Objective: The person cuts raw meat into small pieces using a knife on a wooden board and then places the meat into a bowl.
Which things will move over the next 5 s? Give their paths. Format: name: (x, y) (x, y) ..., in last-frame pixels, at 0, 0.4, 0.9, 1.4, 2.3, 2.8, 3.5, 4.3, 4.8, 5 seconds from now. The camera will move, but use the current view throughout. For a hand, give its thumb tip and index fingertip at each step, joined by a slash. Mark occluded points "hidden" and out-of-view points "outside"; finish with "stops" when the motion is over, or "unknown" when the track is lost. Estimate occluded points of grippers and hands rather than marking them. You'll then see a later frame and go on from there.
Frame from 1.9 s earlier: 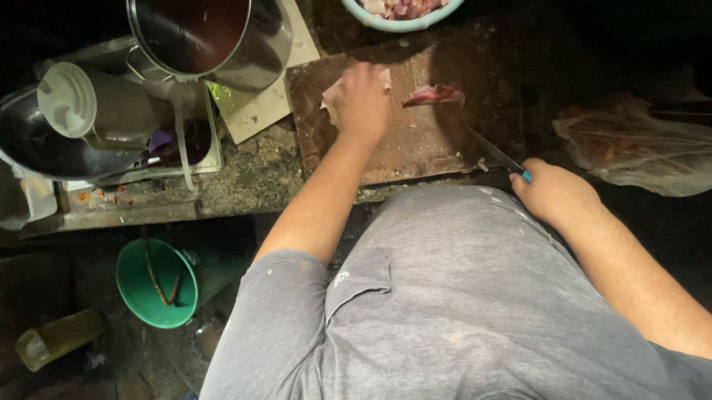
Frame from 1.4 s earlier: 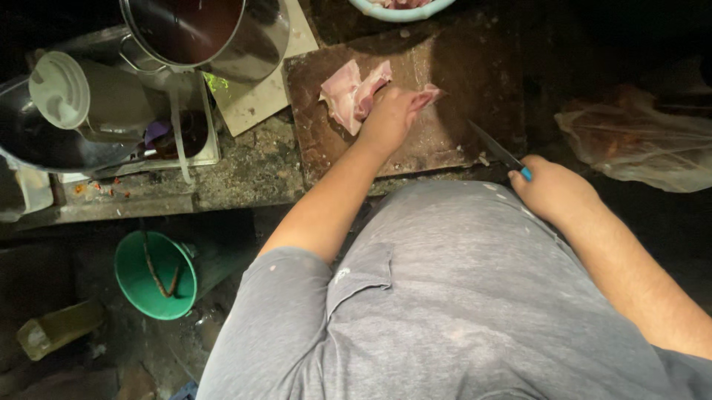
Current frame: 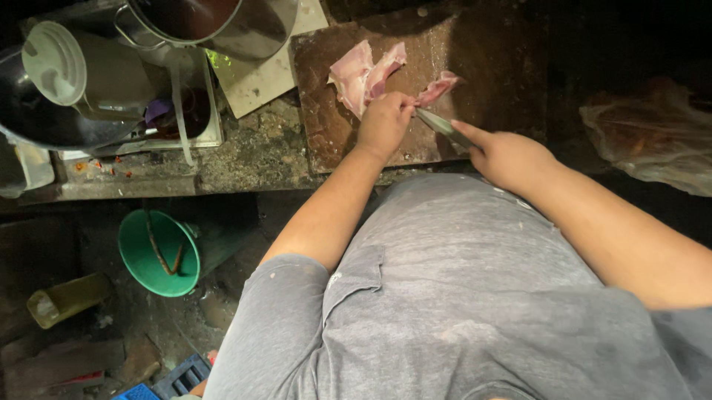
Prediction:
knife with blue handle: (447, 128) (469, 149) (461, 122) (439, 112) (464, 118) (461, 122) (462, 138) (465, 112) (458, 105) (457, 106)
left hand: (411, 109)/(408, 104) (400, 115)/(407, 107) (420, 107)/(419, 102) (418, 108)/(421, 102) (423, 107)/(420, 96) (425, 107)/(422, 100) (421, 105)/(424, 86) (432, 104)/(424, 92) stops
right hand: (468, 152)/(452, 121) (495, 170)/(475, 137) (486, 155)/(471, 118) (458, 135)/(442, 96) (493, 154)/(477, 116) (483, 154)/(470, 109) (492, 168)/(472, 126) (497, 153)/(478, 110) (496, 149)/(474, 104) (496, 148)/(472, 103)

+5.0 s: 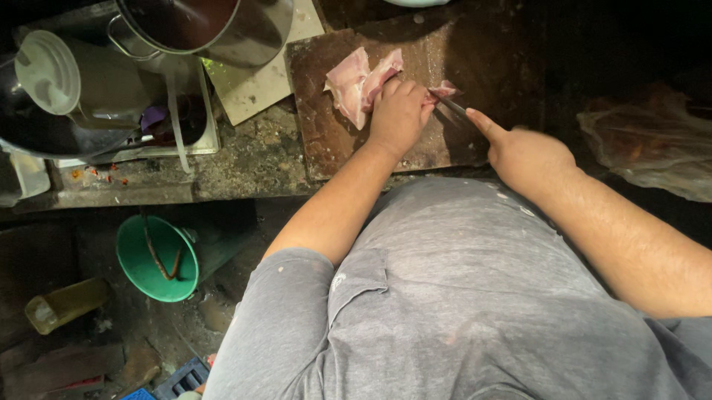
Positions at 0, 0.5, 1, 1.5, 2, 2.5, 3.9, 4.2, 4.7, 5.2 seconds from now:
knife with blue handle: (456, 109) (437, 97) (479, 139) (480, 112) (469, 99) (469, 107) (499, 119) (477, 108) (456, 98) (494, 134)
left hand: (430, 108)/(423, 96) (430, 107)/(425, 98) (422, 103)/(415, 92) (445, 97)/(442, 86) (443, 100)/(439, 91) (444, 97)/(442, 91) (438, 103)/(441, 81) (438, 97)/(438, 85) (436, 95)/(434, 88) (406, 90)/(407, 70)
right hand: (496, 151)/(471, 106) (472, 135)/(446, 89) (513, 173)/(490, 129) (507, 153)/(495, 105) (504, 147)/(485, 96) (482, 140)/(476, 93) (518, 151)/(525, 134) (495, 136)/(509, 134) (479, 128)/(483, 127) (513, 162)/(523, 158)

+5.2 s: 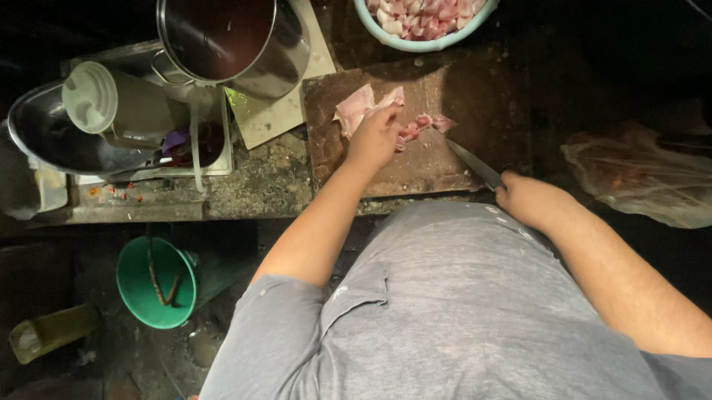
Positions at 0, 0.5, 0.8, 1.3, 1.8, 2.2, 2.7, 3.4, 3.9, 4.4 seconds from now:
short strip of raw meat: (423, 124) (421, 132) (416, 127) (443, 132) (418, 147) (418, 149) (417, 149) (415, 148) (417, 150) (420, 153)
left hand: (400, 126)/(400, 110) (403, 147)/(410, 138) (402, 134)/(405, 124) (440, 137)/(448, 131) (410, 155)/(423, 146) (412, 155)/(423, 147) stops

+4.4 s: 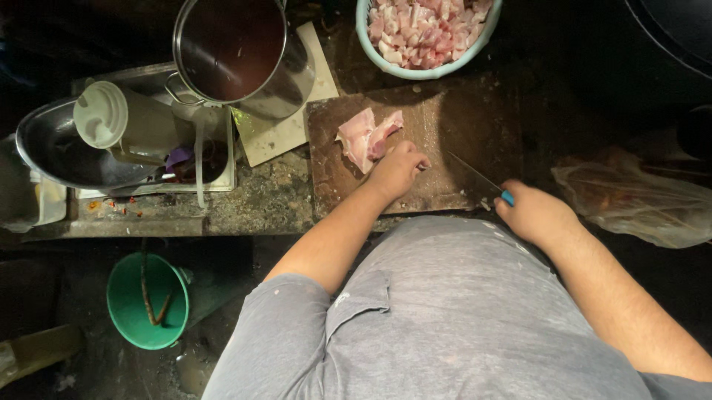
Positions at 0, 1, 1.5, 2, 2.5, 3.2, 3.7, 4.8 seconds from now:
short strip of raw meat: (423, 166) (408, 129) (400, 109) (429, 31) hidden hidden hidden hidden
long fatty strip of raw meat: (385, 132) (385, 132) hidden hidden hidden (397, 120) (413, 136) (434, 133)
left hand: (417, 170)/(425, 164) (416, 172)/(426, 156) (414, 112)/(413, 104) (443, 50)/outside (442, 3)/outside (399, 134)/(392, 110) (410, 152)/(409, 147) (411, 142)/(404, 136)

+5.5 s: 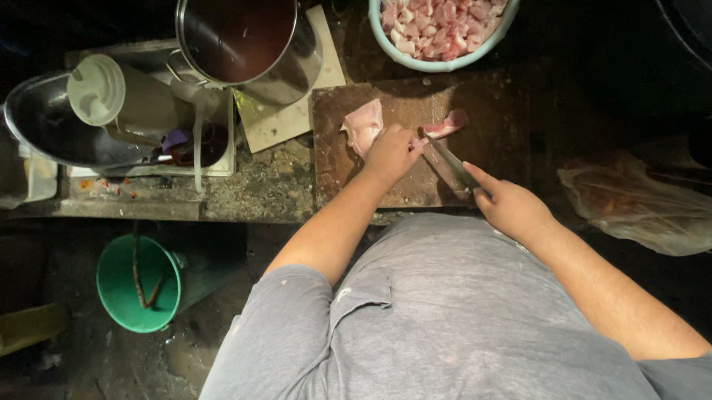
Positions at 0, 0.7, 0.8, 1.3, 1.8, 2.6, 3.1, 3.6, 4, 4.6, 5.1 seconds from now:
knife with blue handle: (454, 163) (438, 161) (442, 165) (473, 164) (455, 149) (449, 153) (459, 171) (445, 165) (467, 178) (474, 182) (472, 182)
left hand: (420, 147)/(412, 145) (413, 143)/(407, 144) (409, 142)/(405, 141) (427, 140)/(424, 135) (422, 143)/(421, 137) (418, 144)/(416, 141) (409, 160)/(412, 153) (403, 168)/(411, 160) (397, 167)/(404, 164) (438, 83)/(438, 58) (420, 136)/(427, 134)
right hand: (478, 196)/(467, 162) (458, 184)/(444, 152) (474, 196)/(460, 166) (496, 200)/(488, 166) (486, 189)/(471, 155) (481, 191)/(460, 155) (487, 207)/(473, 171) (471, 193)/(455, 160) (497, 210)/(479, 175) (501, 208)/(484, 176) (501, 210)/(487, 178)

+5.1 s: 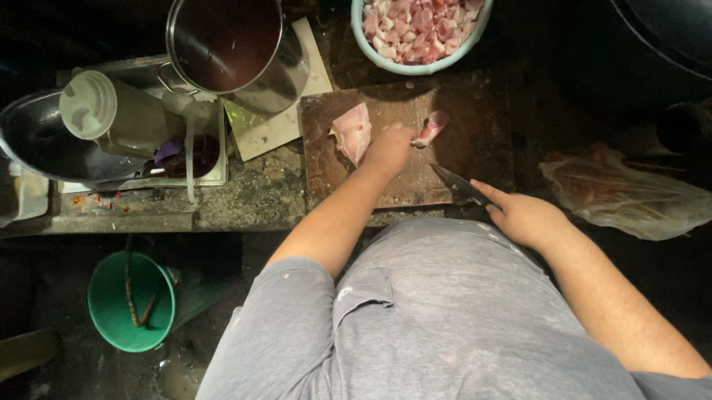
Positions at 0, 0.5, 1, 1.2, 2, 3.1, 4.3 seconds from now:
knife with blue handle: (461, 184) (466, 179) (477, 180) (481, 181) (446, 171) (433, 164) (464, 165)
left hand: (408, 142)/(415, 139) (410, 75)/(400, 54) (421, 140)/(422, 131) (412, 142)/(418, 132) (416, 153)/(411, 151) (415, 156)/(409, 156) (426, 153)/(424, 141)
right hand: (491, 211)/(475, 180) (490, 206)/(478, 174) (495, 205)/(485, 173) (495, 204)/(486, 172) (467, 198)/(455, 165) (455, 190)/(441, 155) (484, 199)/(474, 160)

